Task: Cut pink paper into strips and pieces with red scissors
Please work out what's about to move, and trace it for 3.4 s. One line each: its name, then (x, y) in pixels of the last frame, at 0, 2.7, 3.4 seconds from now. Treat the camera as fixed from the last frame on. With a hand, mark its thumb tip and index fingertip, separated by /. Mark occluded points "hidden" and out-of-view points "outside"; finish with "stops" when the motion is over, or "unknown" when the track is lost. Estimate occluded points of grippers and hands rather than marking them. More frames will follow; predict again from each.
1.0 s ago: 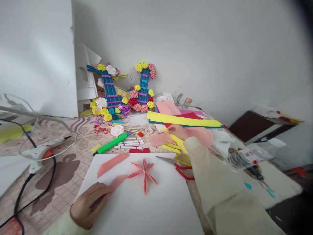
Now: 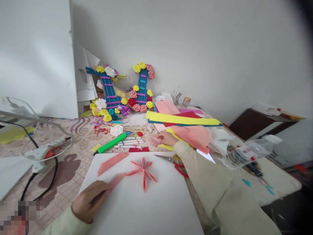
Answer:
large pink paper sheet: (195, 136) (198, 134) (192, 116)
stack of yellow, red and teal paper: (182, 120) (182, 120) (172, 125)
left hand: (106, 192)/(112, 190) (99, 191)/(108, 189) (102, 193)/(109, 190)
right hand: (156, 139)/(156, 138) (192, 138)/(195, 135) (208, 106)/(212, 105)

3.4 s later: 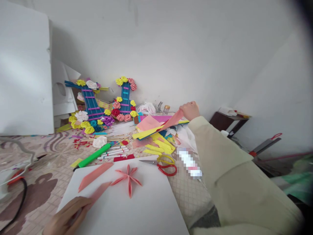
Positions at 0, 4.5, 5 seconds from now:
large pink paper sheet: (169, 121) (135, 229) (135, 229)
stack of yellow, red and teal paper: (154, 131) (163, 132) (163, 132)
right hand: (180, 112)/(183, 111) (176, 137)/(178, 136) (189, 120)/(187, 121)

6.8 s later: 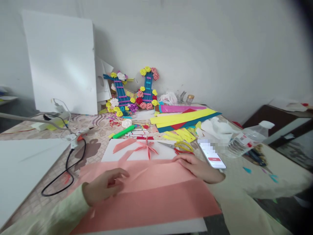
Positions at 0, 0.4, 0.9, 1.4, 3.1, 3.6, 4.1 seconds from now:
pink paper offcut: (156, 175) (152, 170) (152, 155) (147, 119) (143, 112) stops
left hand: (126, 187)/(126, 179) (121, 165)/(120, 173) (145, 148)/(147, 152) (147, 121)/(149, 120) unknown
right hand: (178, 160)/(172, 162) (179, 166)/(176, 162) (165, 155)/(163, 159) (192, 145)/(186, 143) (166, 129)/(165, 125) (169, 121)/(169, 118) (170, 126)/(170, 124)

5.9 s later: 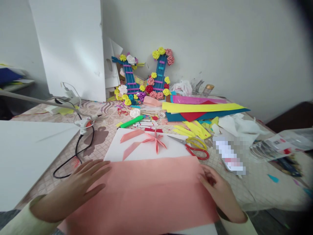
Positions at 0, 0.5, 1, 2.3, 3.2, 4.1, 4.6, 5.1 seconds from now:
large pink paper sheet: (142, 195) (141, 193) (136, 195) (142, 197) (141, 209) (152, 204) stops
small pink paper strip: (130, 149) (130, 149) (130, 149) (152, 140) (180, 172) (181, 167) (182, 170) (182, 170)
right hand: (200, 174)/(199, 167) (202, 181)/(202, 174) (198, 183)/(197, 175) (195, 177)/(189, 171) (179, 176)/(181, 188) (209, 180)/(204, 174) stops

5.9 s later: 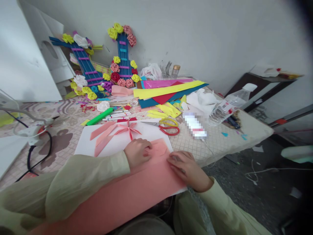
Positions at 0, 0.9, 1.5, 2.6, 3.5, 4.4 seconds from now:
left hand: (148, 155)/(151, 151) (148, 155)/(151, 150) (150, 155)/(152, 152) (144, 160)/(154, 153) (144, 162)/(154, 152) (144, 166)/(154, 152)
right hand: (173, 165)/(166, 162) (174, 168)/(167, 162) (174, 168)/(167, 162) (174, 168)/(167, 162) (171, 171)/(164, 164) (127, 112)/(127, 112)

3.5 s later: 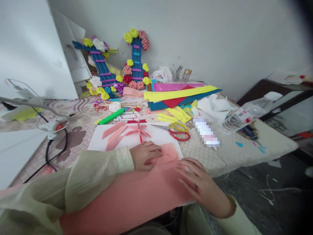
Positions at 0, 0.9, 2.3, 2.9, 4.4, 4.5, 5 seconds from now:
white marker with pink tip: hidden hidden (150, 104) hidden (222, 136) (230, 144) (232, 161)
right hand: (182, 179)/(175, 170) (139, 114)/(138, 113) (147, 104)/(148, 107) (145, 118)/(146, 115) (217, 134)/(203, 130) (221, 142)/(212, 136) (217, 155)/(211, 152)

